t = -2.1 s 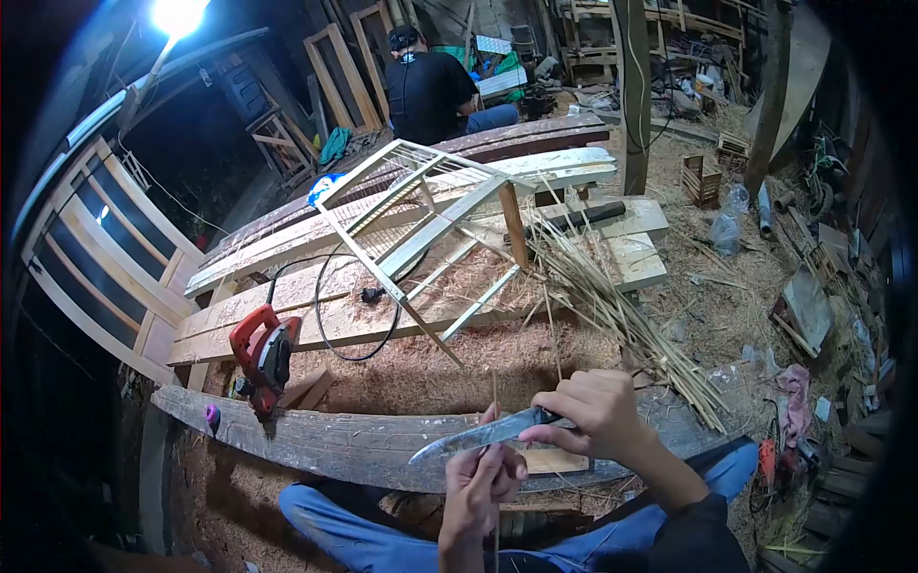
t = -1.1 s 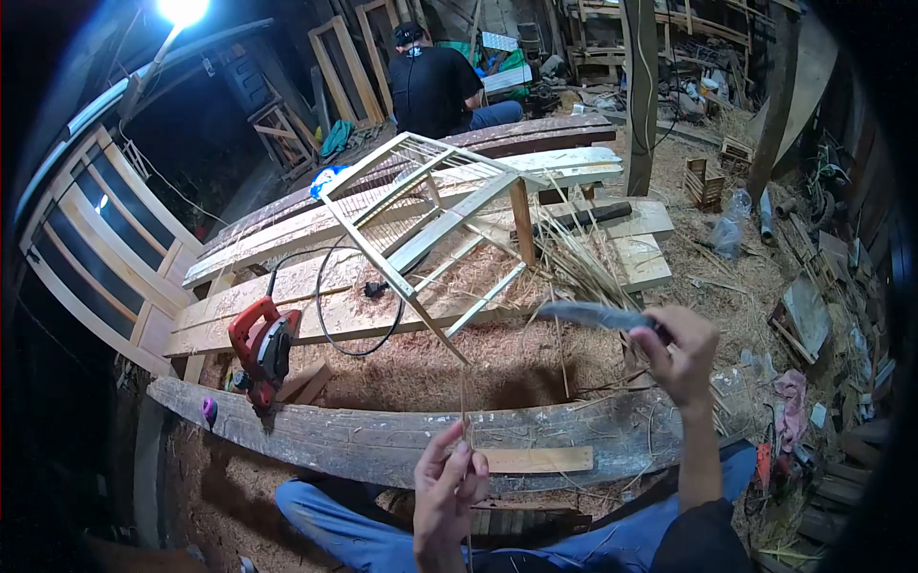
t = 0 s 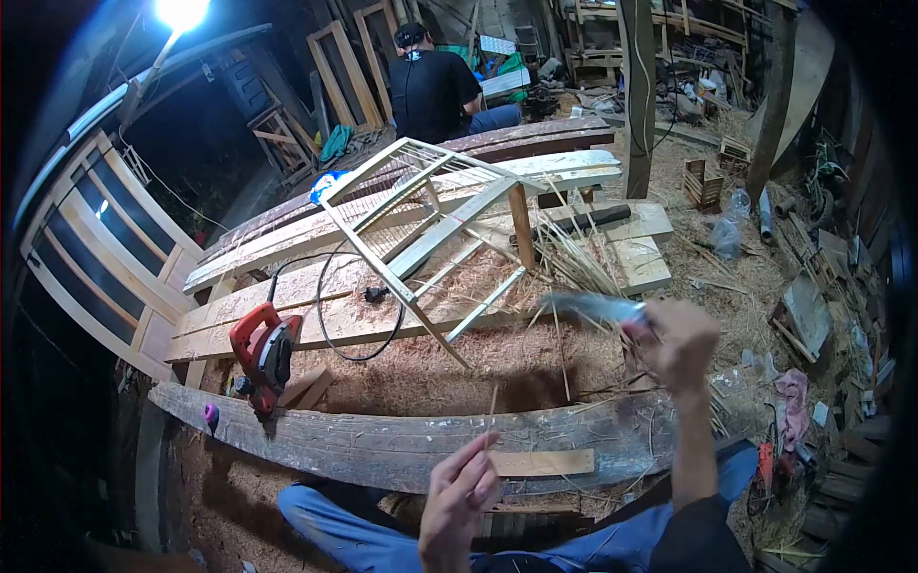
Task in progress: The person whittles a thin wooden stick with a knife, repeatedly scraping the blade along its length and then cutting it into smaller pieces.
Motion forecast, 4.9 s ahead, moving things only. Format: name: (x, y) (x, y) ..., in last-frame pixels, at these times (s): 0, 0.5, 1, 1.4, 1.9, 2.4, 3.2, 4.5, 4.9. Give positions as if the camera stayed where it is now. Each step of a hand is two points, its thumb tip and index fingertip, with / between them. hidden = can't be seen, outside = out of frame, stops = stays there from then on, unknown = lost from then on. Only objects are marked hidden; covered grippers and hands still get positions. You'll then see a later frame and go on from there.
black-handled knife: (617, 312) (516, 432) (535, 416) (641, 301) (506, 438) (505, 451) (501, 447) (547, 387) (513, 412)
thin wooden stick: (482, 473) (496, 468) (501, 469) (466, 472) (502, 480) (502, 473) (500, 478) (543, 430) (509, 426)
left hand: (481, 454)/(490, 427) (495, 443)/(504, 416) (504, 447)/(512, 432) (470, 466)/(470, 434) (499, 448)/(518, 447) (510, 447)/(504, 430) (506, 446)/(514, 425) (531, 441)/(542, 440) (504, 434)/(516, 433)
right hand: (617, 332)/(642, 320) (537, 439)/(557, 404) (554, 423)/(574, 391) (644, 317)/(656, 308) (530, 449)/(546, 418) (526, 458)/(537, 427) (525, 456)/(541, 423) (548, 408)/(557, 398) (524, 429)/(546, 409)

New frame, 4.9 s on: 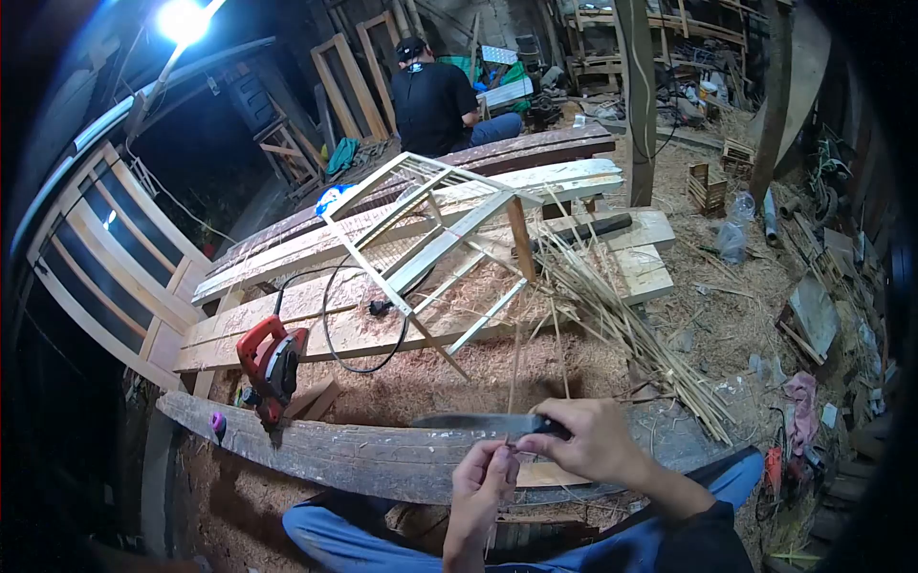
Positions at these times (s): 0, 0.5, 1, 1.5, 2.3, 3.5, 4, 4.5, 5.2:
black-handled knife: (509, 424) (486, 462) (512, 442) (648, 310) (516, 430) (543, 394) (514, 459) (647, 327) (487, 466)
thin wooden stick: (506, 437) (497, 444) (489, 438) (400, 434) (510, 441) (479, 432) (532, 441) (431, 435) (505, 442)
left hand: (501, 445)/(514, 444) (490, 458)/(497, 443) (486, 459)/(493, 460) (406, 461)/(419, 461) (495, 464)/(500, 435) (478, 446)/(486, 425) (530, 455)/(528, 443) (430, 454)/(446, 456) (502, 459)/(499, 457)
right hand: (520, 441)/(542, 420) (505, 470)/(524, 444) (530, 451)/(547, 420) (646, 319)/(662, 314) (536, 440)/(559, 404) (557, 409)/(581, 381) (536, 467)/(550, 438) (646, 329)/(657, 327) (509, 472)/(518, 442)

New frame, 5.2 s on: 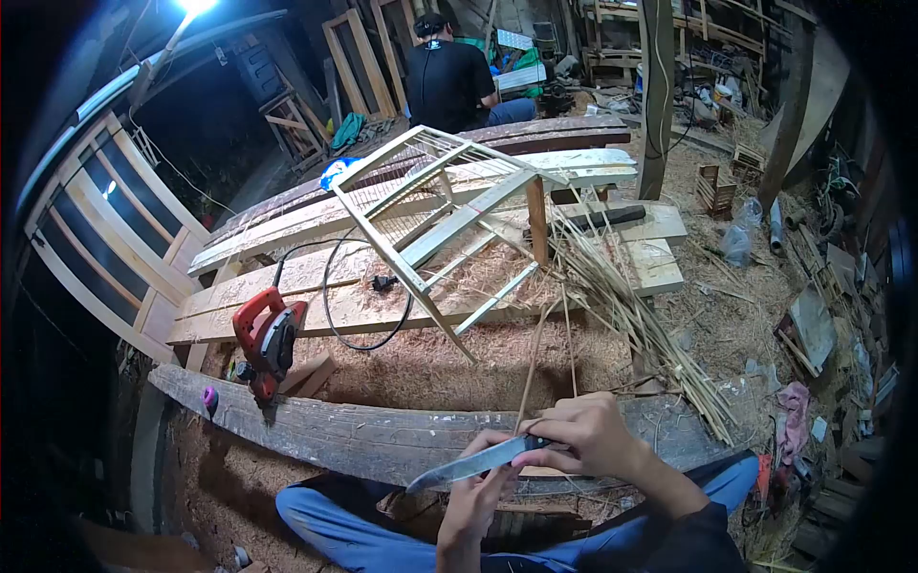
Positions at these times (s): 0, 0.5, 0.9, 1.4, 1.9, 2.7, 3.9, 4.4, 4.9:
black-handled knife: (498, 454) (667, 316) (529, 444) (536, 406) (539, 439) (652, 303) (649, 326) (520, 455) (658, 317)
thin wooden stick: (516, 430) (504, 430) (544, 423) (495, 427) (527, 435) (465, 451) (463, 426) (534, 428) (486, 433)
left hand: (512, 447)/(509, 445) (500, 451)/(506, 452) (534, 440)/(538, 427) (497, 440)/(499, 436) (519, 446)/(527, 456) (449, 466)/(464, 459) (464, 446)/(464, 416) (524, 457)/(526, 428) (480, 458)/(490, 430)
right hand: (520, 461)/(530, 431) (657, 333)/(671, 325) (550, 453)/(566, 421) (551, 412)/(571, 387) (554, 446)/(572, 417) (655, 314)/(673, 310) (656, 329)/(667, 321) (541, 460)/(553, 425) (650, 333)/(662, 317)

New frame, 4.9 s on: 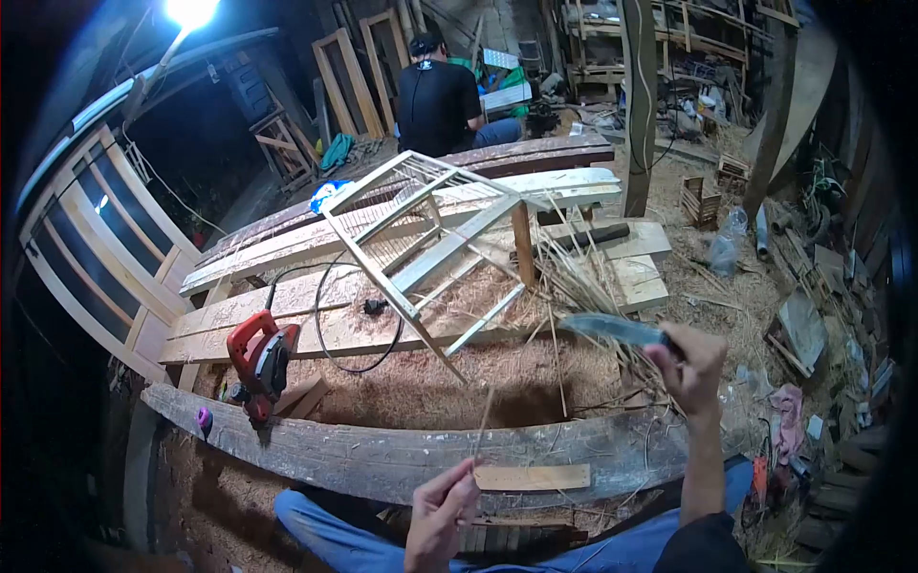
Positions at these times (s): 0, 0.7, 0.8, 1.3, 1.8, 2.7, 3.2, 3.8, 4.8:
black-handled knife: (640, 334) (544, 407) (605, 341) (495, 452) (623, 332) (516, 449) (547, 400) (516, 444) (584, 384)
thin wooden stick: (478, 450) (506, 442) (492, 441) (504, 438) (472, 442) (519, 433) (482, 437) (520, 430) (464, 444)
left hand: (473, 474)/(482, 447) (500, 466)/(500, 439) (485, 469)/(481, 440) (495, 456)/(503, 445) (463, 463)/(466, 446) (509, 459)/(512, 444) (473, 450)/(489, 435) (515, 454)/(518, 438) (462, 454)/(470, 437)
right hand: (632, 350)/(645, 333) (560, 416)/(580, 390) (613, 351)/(627, 340) (513, 461)/(523, 430) (623, 342)/(643, 331) (532, 451)/(544, 422) (556, 405)/(575, 379) (536, 449)/(543, 420) (585, 394)/(606, 371)

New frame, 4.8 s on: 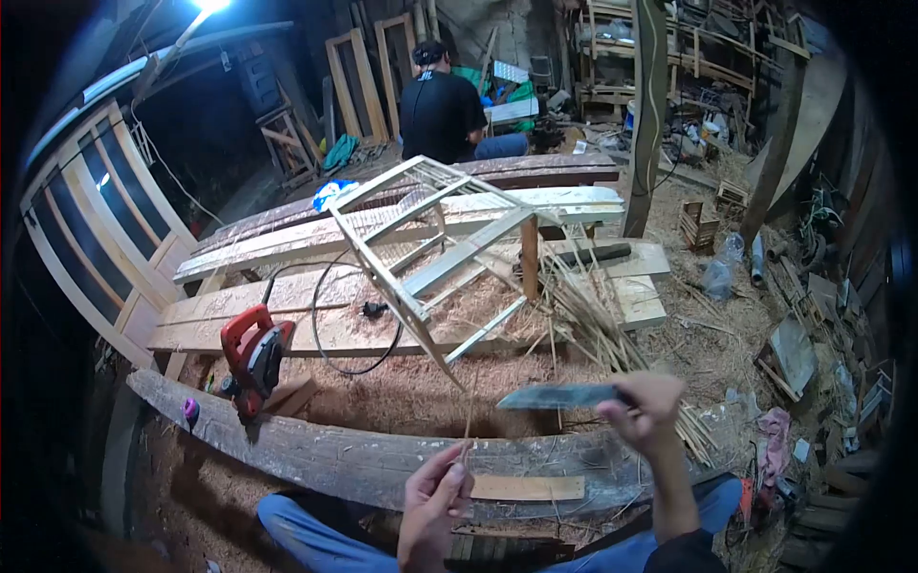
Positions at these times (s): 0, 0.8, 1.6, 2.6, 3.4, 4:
black-handled knife: (588, 395) (603, 353) (528, 437) (533, 456) (509, 468) (610, 367)
thin wooden stick: (465, 451) (482, 452) (524, 439) (521, 444) (512, 446) (410, 442)
left hand: (463, 461)/(471, 444) (466, 490)/(474, 457) (517, 458)/(529, 456) (515, 475)/(516, 453) (496, 466)/(496, 444) (415, 466)/(419, 447)
right hand: (590, 405)/(609, 383) (608, 362)/(623, 351) (543, 448)/(557, 417) (551, 456)/(563, 426) (525, 475)/(535, 442) (605, 376)/(619, 369)

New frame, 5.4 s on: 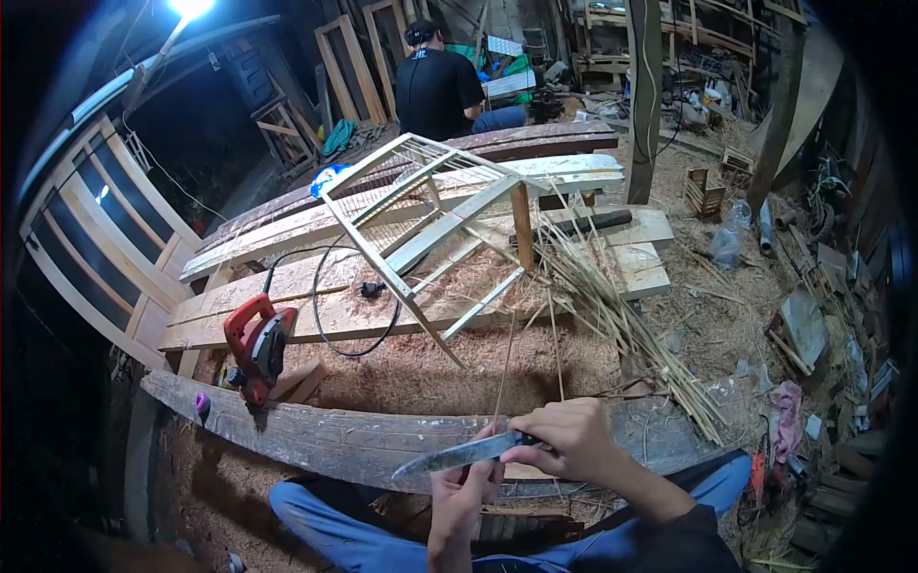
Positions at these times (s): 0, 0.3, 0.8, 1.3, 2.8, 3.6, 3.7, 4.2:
black-handled knife: (485, 448) (496, 462) (613, 343) (498, 439) (537, 388) (518, 422) (535, 383) (507, 433)
thin wooden stick: (493, 428) (514, 434) (435, 437) (502, 428) (470, 423) (505, 424) (484, 422) (506, 424)
left hand: (486, 451)/(486, 423) (505, 462)/(503, 432) (434, 455)/(437, 430) (497, 443)/(504, 418) (466, 442)/(473, 415) (503, 444)/(506, 427) (482, 444)/(483, 419) (495, 439)/(508, 425)
right hand: (504, 458)/(521, 428) (514, 465)/(530, 432) (615, 349)/(636, 340) (515, 450)/(535, 418) (547, 398)/(566, 371) (536, 428)/(553, 399) (552, 388)/(572, 366) (526, 437)/(541, 407)

